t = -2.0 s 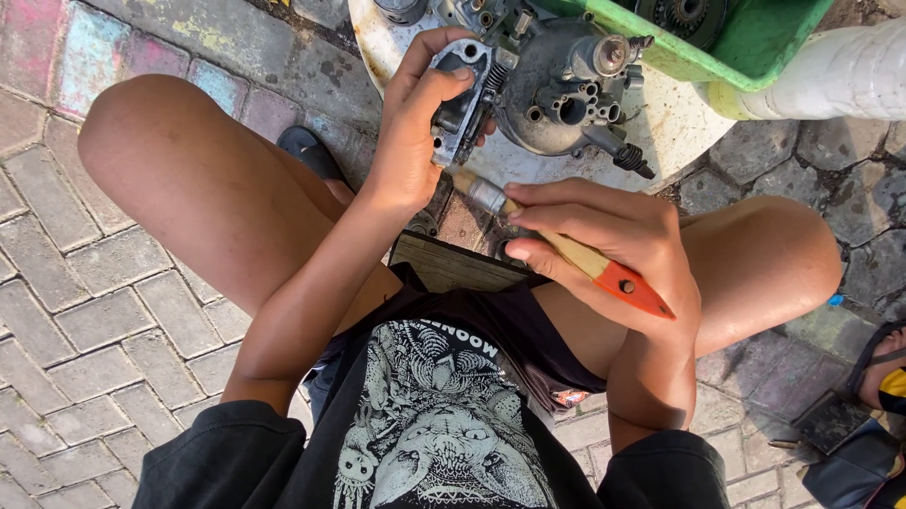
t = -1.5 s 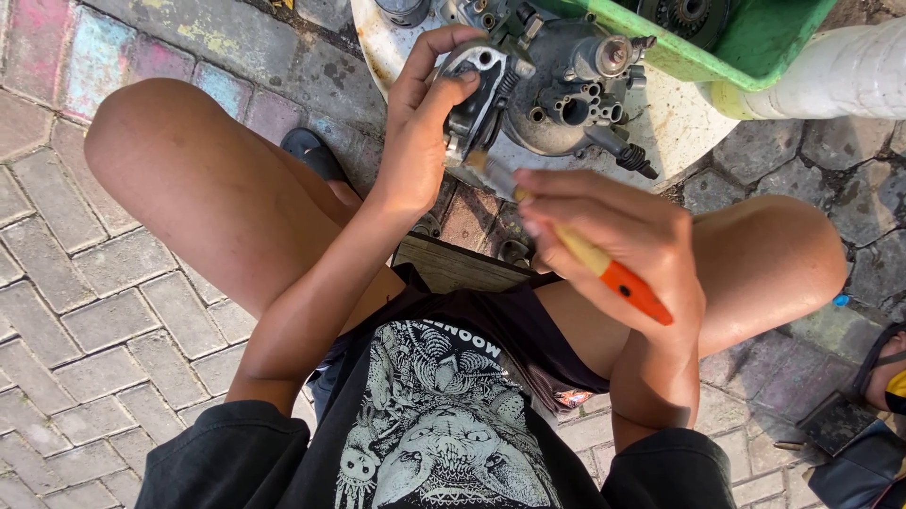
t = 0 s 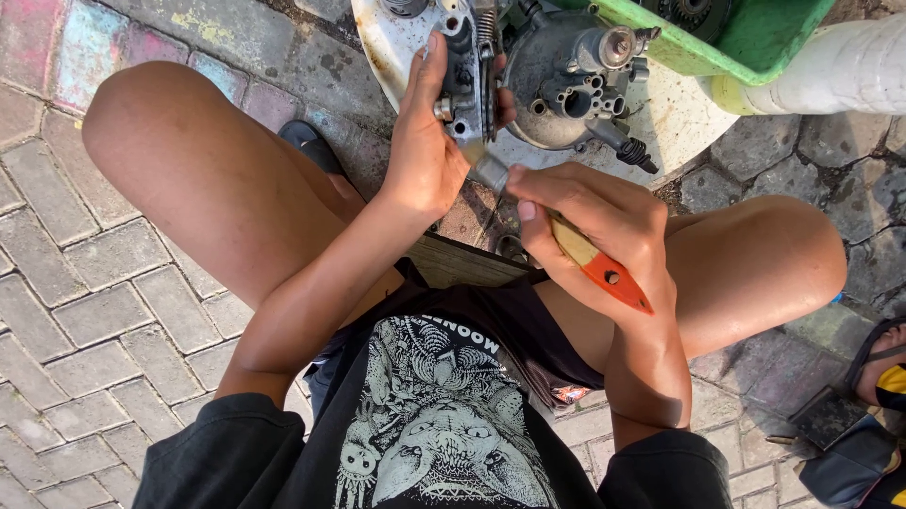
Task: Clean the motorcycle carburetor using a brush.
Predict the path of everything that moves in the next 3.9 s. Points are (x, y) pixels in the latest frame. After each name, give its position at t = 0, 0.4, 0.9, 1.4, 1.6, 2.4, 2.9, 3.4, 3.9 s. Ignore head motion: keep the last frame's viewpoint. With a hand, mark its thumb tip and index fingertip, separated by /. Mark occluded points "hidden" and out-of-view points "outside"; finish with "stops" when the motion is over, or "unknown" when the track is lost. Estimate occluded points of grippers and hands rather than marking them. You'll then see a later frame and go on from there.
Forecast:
paintbrush with orange-tipped wooden handle: (558, 228) (564, 215) (561, 223) (554, 241) (558, 222) (574, 241) (569, 214) (534, 226) (552, 218)
small metal carburetor part with spring: (466, 71) (474, 76) (493, 99) (491, 91) (492, 91) (518, 121) (528, 134) (522, 134) (518, 133)
left hand: (436, 47)/(467, 48) (440, 49)/(470, 62) (478, 67)/(484, 49) (475, 64)/(475, 44) (479, 62)/(477, 46) (495, 118)/(513, 80) (503, 100)/(537, 91) (515, 98)/(527, 98) (515, 88)/(520, 92)
right hand: (533, 197)/(520, 189) (532, 193)/(523, 179) (532, 195)/(521, 184) (520, 207)/(508, 186) (527, 195)/(527, 173) (533, 207)/(555, 193) (532, 213)/(537, 187) (526, 207)/(529, 197) (536, 200)/(538, 184)

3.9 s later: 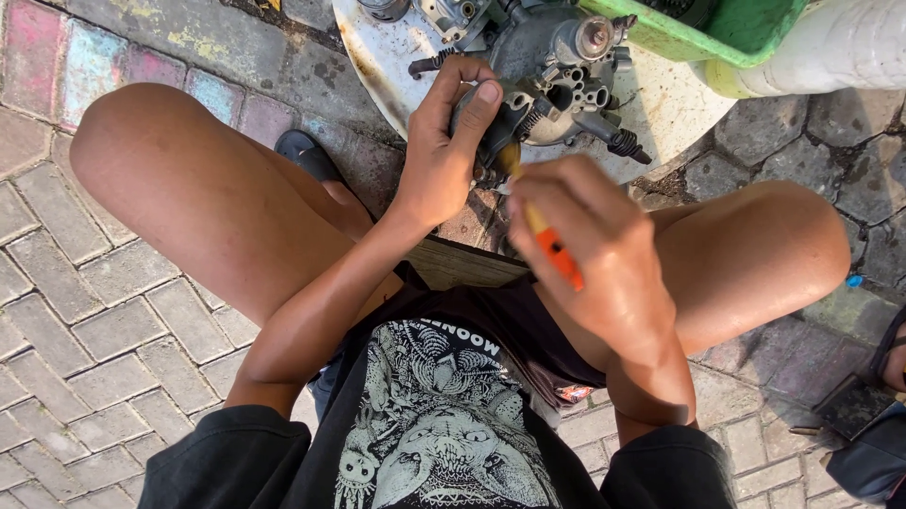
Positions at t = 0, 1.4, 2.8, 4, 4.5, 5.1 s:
paintbrush with orange-tipped wooden handle: (534, 216) (533, 198) (517, 183) (667, 212) (592, 211) (583, 186)
small metal carburetor part with spring: (498, 133) (472, 123) (490, 117) (461, 96) (472, 112) (466, 101)
left hand: (490, 89)/(498, 92) (452, 67)/(454, 92) (467, 67)/(476, 85) (444, 62)/(475, 47) (417, 106)/(491, 53) (404, 68)/(461, 15)
right hand: (517, 200)/(518, 183) (524, 193)/(525, 182) (485, 195)/(504, 184) (779, 223)/(673, 144) (580, 213)/(585, 205) (578, 213)/(579, 207)

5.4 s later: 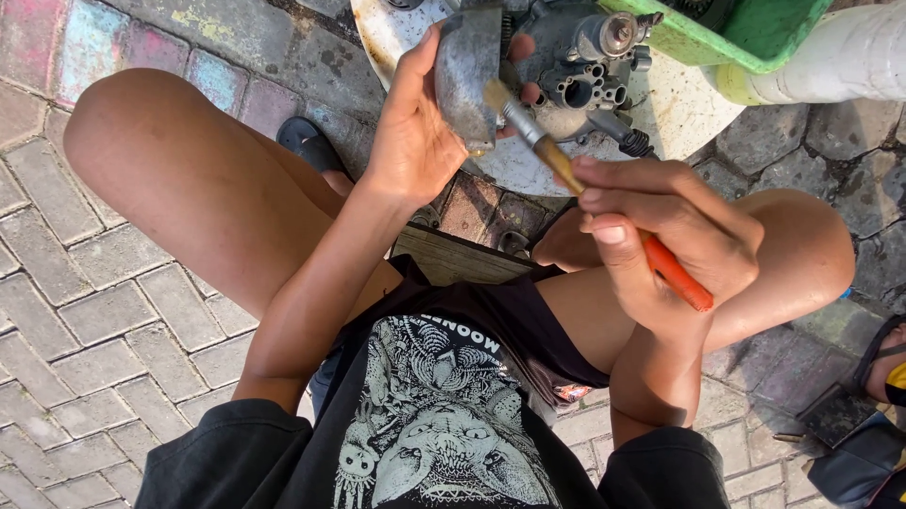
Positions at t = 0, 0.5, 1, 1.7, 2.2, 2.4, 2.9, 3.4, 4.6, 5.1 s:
paintbrush with orange-tipped wooden handle: (595, 194) (596, 209) (568, 200) (510, 222) (551, 240) (558, 215) (580, 215) (622, 209) (586, 212) (587, 236)
small metal carburetor part with spring: (470, 79) (472, 76) (466, 79) (450, 76) (453, 93) (472, 115) (486, 133) (481, 160) (473, 153) (473, 165)
left hand: (432, 41)/(504, 27) (434, 40)/(489, 37) (429, 37)/(499, 36) (418, 32)/(449, 33) (368, 51)/(459, 86) (404, 65)/(441, 45) (457, 82)/(482, 98) (471, 145)/(469, 106) (452, 142)/(464, 104) (455, 146)/(475, 121)
right hand: (594, 217)/(590, 213) (615, 196)/(595, 211) (576, 224)/(574, 210) (479, 247)/(492, 225) (550, 277)/(545, 245) (550, 245)/(551, 232) (607, 221)/(597, 227) (641, 206)/(627, 220) (577, 238)/(586, 232) (596, 246)/(611, 241)

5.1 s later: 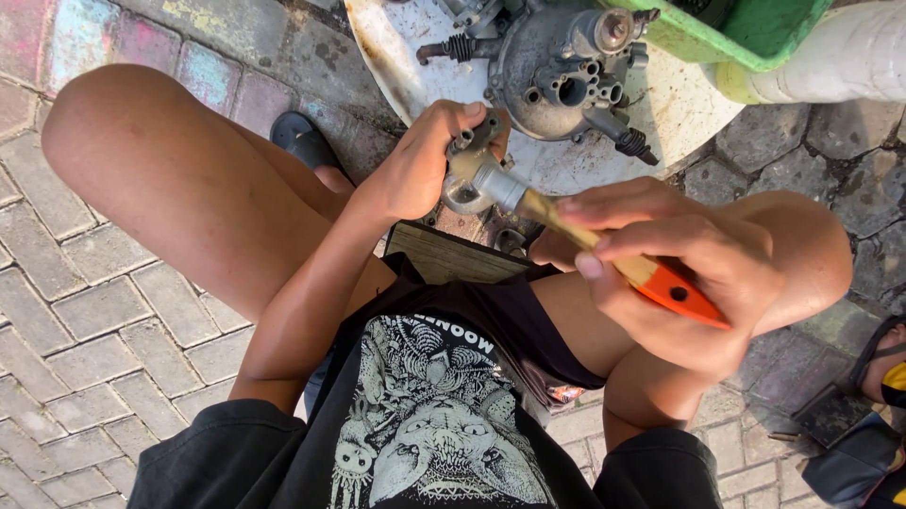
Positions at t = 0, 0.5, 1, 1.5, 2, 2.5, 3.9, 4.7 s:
paintbrush with orange-tipped wooden handle: (587, 236) (610, 230) (611, 190) (624, 187) (620, 199) (528, 180) (616, 194) (654, 187)
small metal carburetor part with spring: (473, 161) (481, 164) (472, 157) (481, 156) (481, 151) (503, 157) (534, 182) (465, 131)
left hand: (455, 142)/(476, 116) (478, 147)/(480, 130) (462, 97)/(487, 147) (465, 106)/(493, 142) (462, 110)/(459, 73) (499, 139)/(480, 169) (545, 129)/(551, 121) (452, 50)/(457, 70)
right hand: (597, 246)/(613, 242) (603, 235)/(616, 234) (607, 227)/(624, 223) (610, 224)/(626, 224) (611, 208)/(622, 207) (508, 166)/(543, 198) (577, 166)/(595, 199) (697, 174)/(636, 147)

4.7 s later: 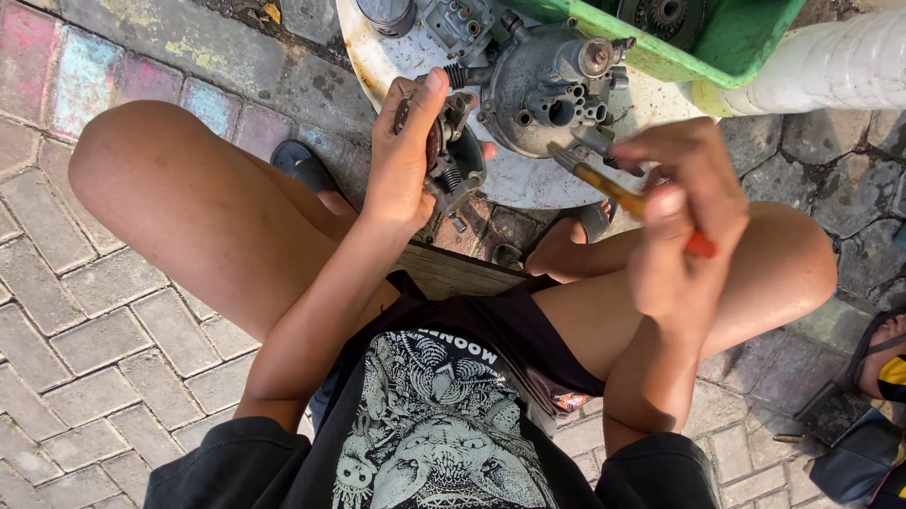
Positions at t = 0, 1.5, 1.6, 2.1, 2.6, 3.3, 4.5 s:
paintbrush with orange-tipped wooden handle: (628, 199) (508, 239) (495, 245) (516, 245) (506, 248) (571, 250) (552, 236)
small metal carburetor part with spring: (450, 153) (459, 174) (457, 170) (459, 171) (455, 169) (455, 154) (446, 160)
left hand: (434, 79)/(440, 96) (466, 110)/(461, 98) (461, 110)/(456, 87) (455, 100)/(452, 83) (437, 87)/(472, 118) (427, 78)/(460, 80) (422, 78)/(463, 103)
right hand: (664, 187)/(610, 162) (476, 242)/(474, 233) (477, 247)/(472, 237) (482, 233)/(495, 235) (483, 242)/(482, 238) (546, 230)/(548, 238) (522, 244)/(531, 229)

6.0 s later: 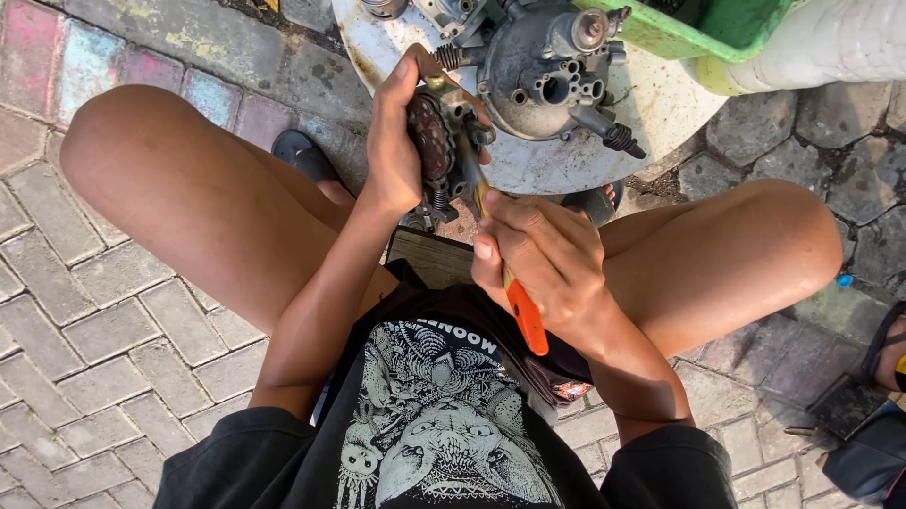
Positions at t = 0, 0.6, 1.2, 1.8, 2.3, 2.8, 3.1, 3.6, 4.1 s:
paintbrush with orange-tipped wooden handle: (497, 235) (505, 201) (500, 206) (523, 229) (528, 229) (502, 224) (520, 223) (503, 232) (530, 232)
small metal carburetor part with spring: (444, 144) (445, 147) (426, 131) (438, 140) (456, 160) (433, 148) (424, 137) (444, 160) (451, 143)
left hand: (411, 61)/(445, 94) (407, 64)/(468, 103) (375, 56)/(428, 78) (398, 62)/(440, 95) (436, 88)/(488, 135) (400, 61)/(444, 102) (387, 54)/(435, 89) (423, 78)/(466, 121) (422, 65)/(474, 107)
right hand: (482, 236)/(489, 223) (479, 238)/(482, 210) (474, 231)/(484, 214) (495, 234)/(501, 228) (482, 217)/(493, 225) (468, 250)/(466, 219) (498, 229)/(493, 214) (468, 234)/(468, 223) (499, 229)/(498, 221)

